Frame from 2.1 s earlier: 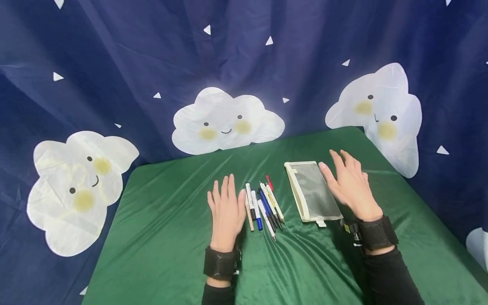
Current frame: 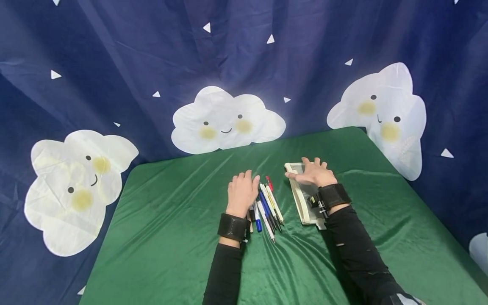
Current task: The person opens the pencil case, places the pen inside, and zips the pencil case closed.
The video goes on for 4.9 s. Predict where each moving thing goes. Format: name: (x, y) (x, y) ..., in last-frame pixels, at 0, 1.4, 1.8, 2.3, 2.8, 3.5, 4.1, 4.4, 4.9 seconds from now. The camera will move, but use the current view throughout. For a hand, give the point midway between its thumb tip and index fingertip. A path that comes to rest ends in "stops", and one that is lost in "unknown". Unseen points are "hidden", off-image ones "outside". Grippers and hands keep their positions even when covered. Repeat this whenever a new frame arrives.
cream white pen: (275, 204) (275, 204) (275, 204) (275, 204) (275, 204) (274, 201) (276, 191) (280, 187) (289, 181)
left hand: (254, 174) (263, 180) (268, 188) (272, 192) (274, 193) (273, 190) (273, 178) (278, 173) (283, 167)

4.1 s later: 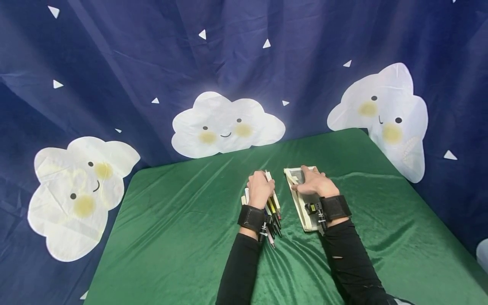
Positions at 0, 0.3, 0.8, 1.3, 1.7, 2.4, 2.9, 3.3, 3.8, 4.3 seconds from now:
cream white pen: (274, 195) (279, 191) (288, 185) (293, 182) (296, 183) hidden hidden hidden hidden hidden
left hand: (272, 182) (276, 177) (282, 171) (289, 175) (291, 176) (296, 182) (301, 183) (303, 181) stops

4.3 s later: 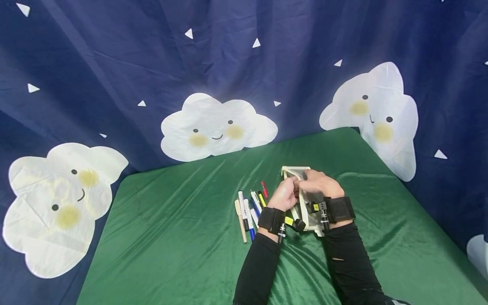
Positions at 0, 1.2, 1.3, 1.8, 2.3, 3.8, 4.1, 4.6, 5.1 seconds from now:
left hand: (299, 181) (301, 181) (301, 180) (304, 179) (305, 182) (274, 181) (275, 183) (271, 184) (268, 187)

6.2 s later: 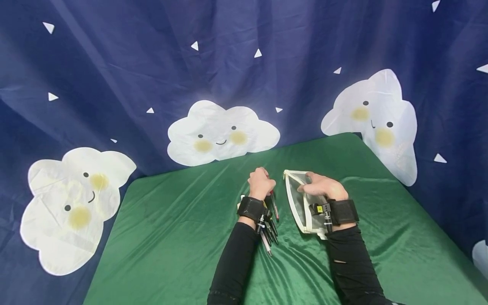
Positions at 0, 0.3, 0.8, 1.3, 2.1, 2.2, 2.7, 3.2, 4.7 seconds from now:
red-capped pen: (272, 199) (272, 193) (276, 184) (283, 183) (294, 185) (295, 186) (296, 188) hidden hidden
left hand: (270, 180) (268, 175) (267, 166) (271, 169) (287, 176) (288, 176) (290, 178) (295, 182) (303, 190)

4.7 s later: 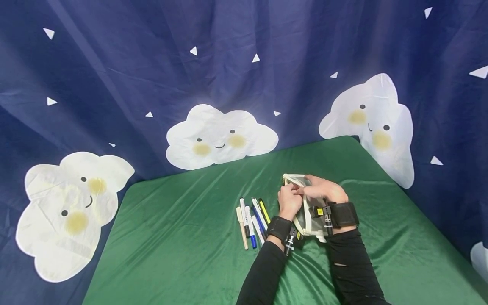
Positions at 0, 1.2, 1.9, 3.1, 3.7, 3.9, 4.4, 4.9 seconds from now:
left hand: (302, 192) (306, 194) (308, 193) (305, 192) (295, 196) (292, 193) (282, 185) (274, 184)

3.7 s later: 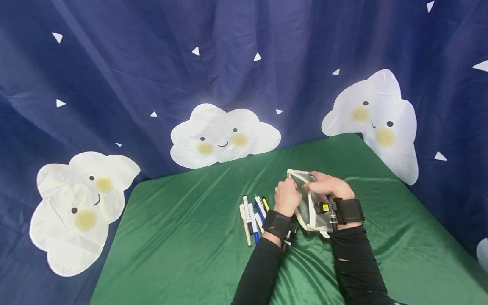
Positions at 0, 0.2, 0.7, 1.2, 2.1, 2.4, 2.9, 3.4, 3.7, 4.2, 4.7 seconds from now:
yellow and black pen: (268, 208) (268, 208) (268, 208) (268, 208) (268, 208) (268, 208) (273, 213) (274, 211) (274, 208) (271, 200) (275, 191)
left hand: (297, 193) (294, 191) (285, 182) (276, 181) (267, 196) (269, 198) (271, 202) (271, 198) (271, 194) (269, 179) (270, 171)

